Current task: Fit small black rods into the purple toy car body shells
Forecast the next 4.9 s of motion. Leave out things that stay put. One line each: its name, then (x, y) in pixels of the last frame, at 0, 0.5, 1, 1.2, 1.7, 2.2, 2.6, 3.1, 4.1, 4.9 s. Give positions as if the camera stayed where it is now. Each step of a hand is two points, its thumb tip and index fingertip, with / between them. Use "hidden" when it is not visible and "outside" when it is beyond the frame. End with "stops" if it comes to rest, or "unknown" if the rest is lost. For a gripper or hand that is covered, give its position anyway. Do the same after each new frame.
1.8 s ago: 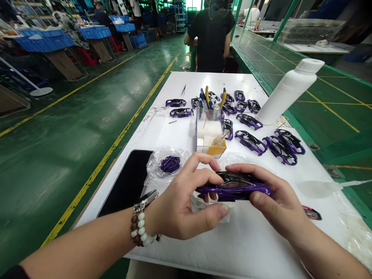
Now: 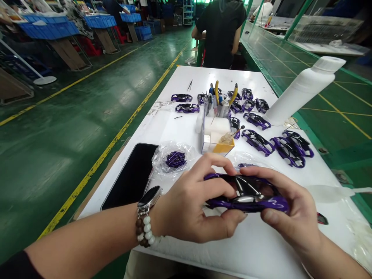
purple toy car body shell: (245, 195) (243, 183) (238, 180) (239, 183) (237, 184) (237, 185) (239, 184) (240, 190) (251, 202) (242, 192)
left hand: (238, 217)/(233, 207) (242, 206)/(231, 166) (237, 202)/(228, 184) (233, 205)/(229, 190) (243, 216)/(231, 191) (237, 204)/(226, 184) (241, 200)/(228, 187) (243, 212)/(233, 196) (244, 227)/(239, 212) (235, 206)/(238, 202)
right hand: (260, 213)/(249, 171) (260, 195)/(248, 165) (248, 186)/(238, 163) (254, 184)/(239, 164) (258, 184)/(239, 166) (251, 190)/(239, 167) (249, 193)/(243, 166) (254, 207)/(248, 171) (246, 222)/(248, 179) (243, 194)/(237, 173)

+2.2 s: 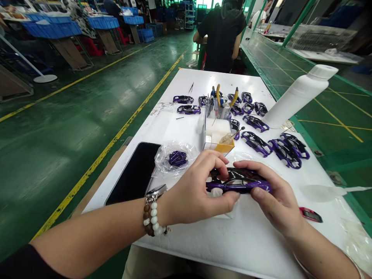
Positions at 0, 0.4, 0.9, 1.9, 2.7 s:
purple toy car body shell: (237, 181) (240, 181) (241, 186) (250, 196) (242, 187)
left hand: (237, 199)/(227, 180) (241, 195)/(229, 183) (243, 205)/(234, 191) (244, 219)/(239, 205) (236, 201)/(238, 196)
right hand: (251, 186)/(239, 165) (249, 189)/(243, 164) (254, 201)/(248, 168) (246, 215)/(248, 174) (243, 190)/(237, 170)

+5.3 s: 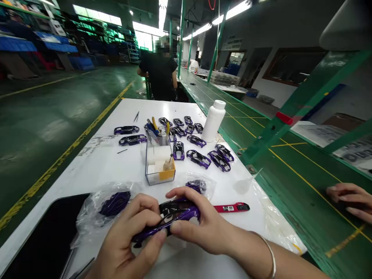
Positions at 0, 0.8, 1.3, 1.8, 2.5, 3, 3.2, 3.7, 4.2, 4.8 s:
purple toy car body shell: (167, 220) (164, 225) (165, 226) (172, 232) (176, 232) (178, 231) (178, 230) (180, 231) stops
left hand: (155, 222)/(160, 239) (162, 241)/(157, 242) (164, 242)/(160, 243) (169, 249)/(166, 247) (167, 254)/(173, 252) (171, 252)/(174, 251) (173, 247)/(174, 243) (172, 245)/(176, 246) (174, 246)/(176, 247) (174, 245)/(179, 244)
right hand: (169, 232)/(169, 194) (245, 188)/(251, 197) unknown

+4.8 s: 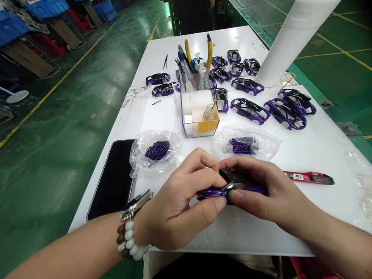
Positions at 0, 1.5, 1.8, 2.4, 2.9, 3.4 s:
purple toy car body shell: (232, 186) (240, 196) (244, 191) (239, 191) (232, 180) (232, 183)
left hand: (223, 201)/(229, 201) (245, 219)/(238, 196) (221, 202)/(224, 189) (214, 198)/(223, 190) (236, 215)/(222, 152) (230, 205)/(224, 178)
right hand: (221, 198)/(219, 181) (263, 189)/(265, 180) (266, 190)/(282, 185) (267, 186)/(264, 186) (247, 190)/(259, 155) (257, 185)/(266, 167)

